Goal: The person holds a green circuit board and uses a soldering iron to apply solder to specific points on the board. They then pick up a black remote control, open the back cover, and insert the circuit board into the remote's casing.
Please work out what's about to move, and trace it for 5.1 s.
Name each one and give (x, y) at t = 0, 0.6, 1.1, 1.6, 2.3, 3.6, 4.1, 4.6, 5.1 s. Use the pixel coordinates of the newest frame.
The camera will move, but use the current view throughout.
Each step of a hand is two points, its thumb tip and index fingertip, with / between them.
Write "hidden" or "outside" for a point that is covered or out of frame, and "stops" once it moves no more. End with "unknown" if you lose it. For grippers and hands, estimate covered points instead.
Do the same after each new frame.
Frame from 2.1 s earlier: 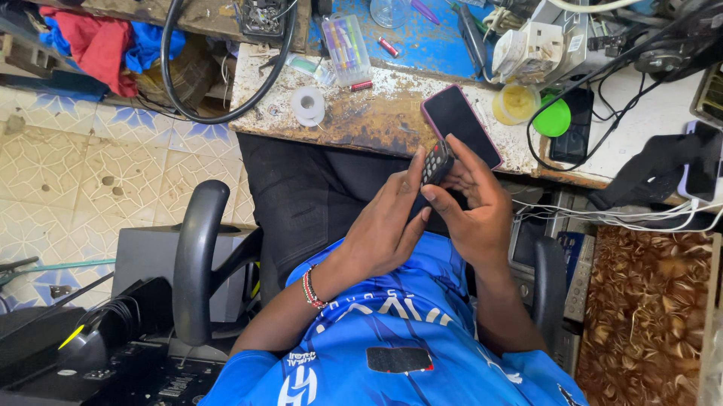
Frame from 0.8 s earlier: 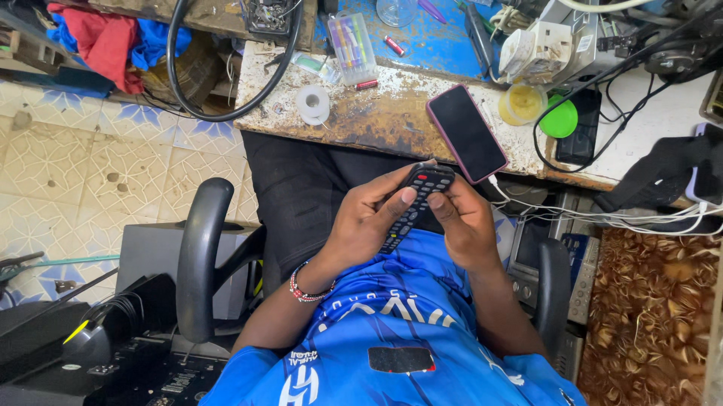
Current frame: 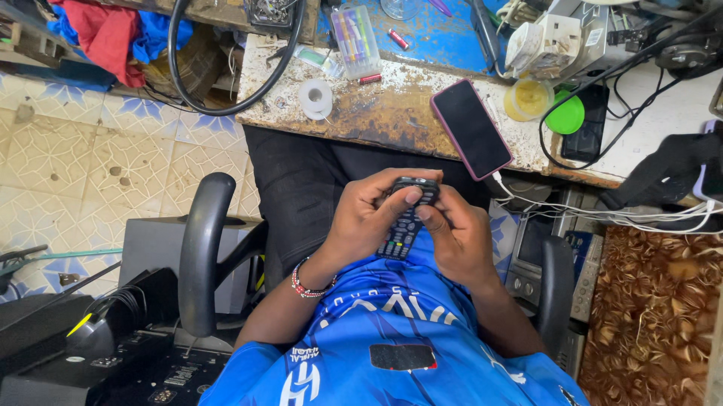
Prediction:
black remote control: (407, 214) (408, 214) (407, 204) (385, 178) (344, 178) (348, 155) (364, 162) (371, 162) (371, 163)
black remote back cover: (483, 32) (483, 32) (483, 32) (483, 32) hidden (397, 204) (388, 206) (392, 208) (397, 213)
left hand: (418, 189)/(432, 172) (418, 185)/(431, 159) (386, 164)/(405, 147) (381, 153)/(396, 138) (325, 125)/(355, 132) (312, 145)/(349, 99) (329, 160)/(362, 110) (342, 162)/(375, 118) (398, 191)/(382, 121)
right hand: (425, 208)/(415, 197) (426, 198)/(412, 186) (412, 203)/(399, 203) (421, 175)/(404, 172) (471, 41)/(470, 1) (385, 222)/(416, 166) (373, 214)/(403, 161) (377, 216)/(404, 162) (383, 212)/(410, 164)

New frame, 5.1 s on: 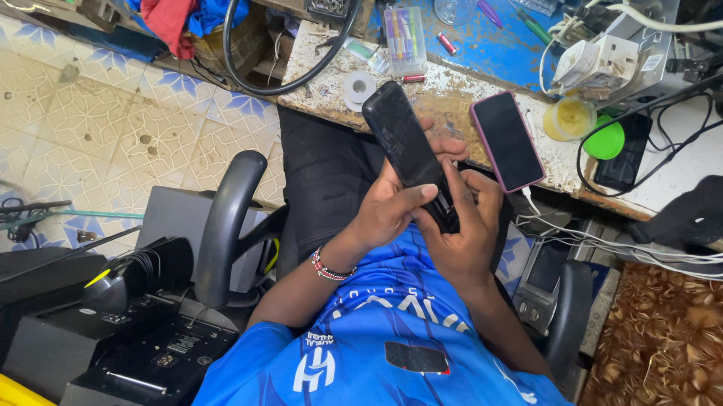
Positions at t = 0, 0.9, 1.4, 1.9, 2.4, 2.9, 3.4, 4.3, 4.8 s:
left hand: (434, 185)/(425, 116) (403, 168)/(434, 124) (392, 160)/(431, 125) (394, 163)/(435, 127) (391, 163)/(442, 127) (393, 164)/(442, 127) (441, 192)/(432, 128) (402, 152)/(425, 123) (428, 170)/(439, 150)
right hand: (414, 206)/(450, 161) (425, 209)/(459, 169) (420, 206)/(451, 166) (422, 209)/(456, 167) (422, 211)/(461, 170) (425, 212)/(462, 173) (430, 202)/(457, 169) (459, 218)/(415, 206) (450, 217)/(456, 195)

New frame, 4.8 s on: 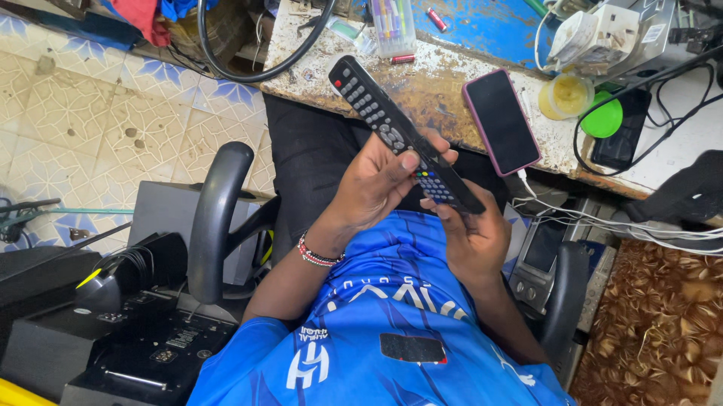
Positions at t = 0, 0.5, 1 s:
black remote control: (404, 135) (401, 140) (424, 120)
left hand: (418, 158)/(429, 137) (425, 163)/(441, 147) (430, 161)/(453, 148)
right hand: (444, 206)/(450, 182) (432, 214)/(436, 202) (445, 199)/(421, 206)

